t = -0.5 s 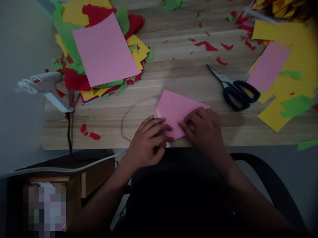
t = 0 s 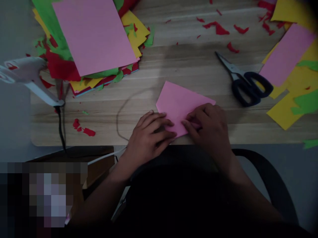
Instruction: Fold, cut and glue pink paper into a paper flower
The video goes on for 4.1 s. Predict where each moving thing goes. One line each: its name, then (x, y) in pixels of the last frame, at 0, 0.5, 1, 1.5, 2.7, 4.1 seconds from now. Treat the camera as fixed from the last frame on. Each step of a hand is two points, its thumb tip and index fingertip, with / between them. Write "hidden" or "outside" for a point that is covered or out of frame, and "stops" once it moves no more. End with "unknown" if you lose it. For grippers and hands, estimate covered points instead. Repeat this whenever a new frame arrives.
left hand: (171, 139)/(175, 137) (171, 140)/(174, 138) (166, 152)/(176, 143) (165, 149)/(175, 138) stops
right hand: (184, 121)/(190, 122) (188, 120)/(192, 125) (188, 120)/(192, 124) (188, 120)/(192, 124) (182, 148)/(178, 131) (207, 142)/(196, 129)

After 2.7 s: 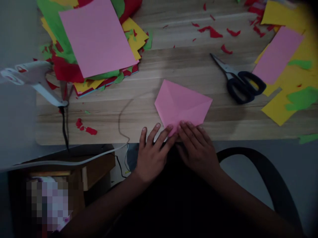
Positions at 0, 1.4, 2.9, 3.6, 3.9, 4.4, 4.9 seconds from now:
folded pink paper sheet: (182, 107) (182, 106) (170, 107) stops
left hand: (165, 146)/(175, 133) (165, 147)/(174, 133) (166, 142)/(177, 130) (168, 139)/(177, 128) stops
right hand: (181, 144)/(176, 128) (205, 139)/(194, 126) (183, 114)/(179, 104) (197, 109)/(189, 102) (204, 102)/(197, 93) (187, 112)/(196, 89) (200, 105)/(196, 91)

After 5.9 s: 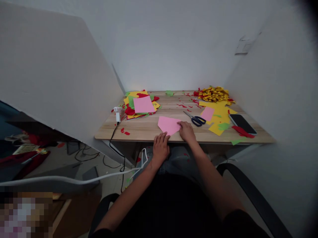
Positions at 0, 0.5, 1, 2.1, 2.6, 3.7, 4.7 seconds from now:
right hand: (182, 128)/(178, 123) (177, 131)/(175, 125) (176, 130)/(174, 129) (179, 128)/(178, 126) (172, 133)/(172, 129) (173, 126)/(173, 126) (170, 132)/(170, 130)

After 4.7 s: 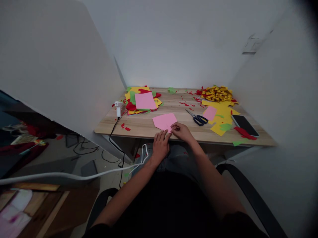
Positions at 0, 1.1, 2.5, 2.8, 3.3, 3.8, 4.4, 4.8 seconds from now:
folded pink paper sheet: (165, 122) (169, 123) (172, 125) (170, 124) (171, 124) (171, 124) (171, 123) (173, 126)
left hand: (166, 143)/(171, 134) (163, 127)/(164, 126) (164, 128)/(168, 126) (167, 127)/(166, 127) (167, 128)/(167, 127) (167, 128)/(167, 126) (166, 128)/(167, 124) (167, 129)/(169, 123)
right hand: (171, 130)/(171, 128) (179, 132)/(174, 127) (174, 130)/(174, 131) (172, 125)/(174, 127) (173, 125)/(174, 126) (173, 125)/(174, 127) (172, 124)/(174, 126) (177, 129)/(179, 127)

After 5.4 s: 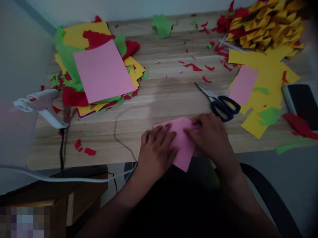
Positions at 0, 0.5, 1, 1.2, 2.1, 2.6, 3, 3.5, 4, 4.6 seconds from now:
folded pink paper sheet: (180, 141) (186, 141) (186, 143) (187, 144) stops
left hand: (176, 147)/(176, 134) (176, 145)/(178, 135) (175, 140)/(180, 129) (176, 140)/(183, 127) (175, 141)/(185, 128) (175, 141)/(186, 127) (178, 139)/(184, 128) (179, 138)/(181, 124) (180, 137)/(181, 125) (179, 139)/(186, 127)
right hand: (187, 128)/(194, 124) (194, 125)/(198, 126) (196, 135)/(185, 132) (195, 137)/(185, 133) (193, 138)/(186, 134) (192, 138)/(186, 137) stops

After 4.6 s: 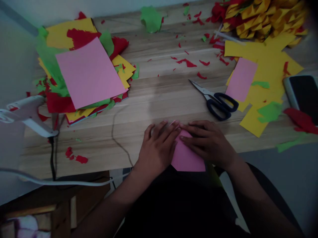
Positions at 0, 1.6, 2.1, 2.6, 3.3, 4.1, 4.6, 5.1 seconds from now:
folded pink paper sheet: (183, 148) (187, 139) (178, 136) (174, 129) (171, 137) (170, 141) (160, 138) (166, 134)
left hand: (174, 142)/(181, 129) (177, 148)/(172, 130) (174, 146)/(166, 130) (160, 139)/(162, 129) (168, 164)/(165, 147) (167, 150)/(161, 139) (159, 147)/(156, 130) (159, 144)/(157, 128)

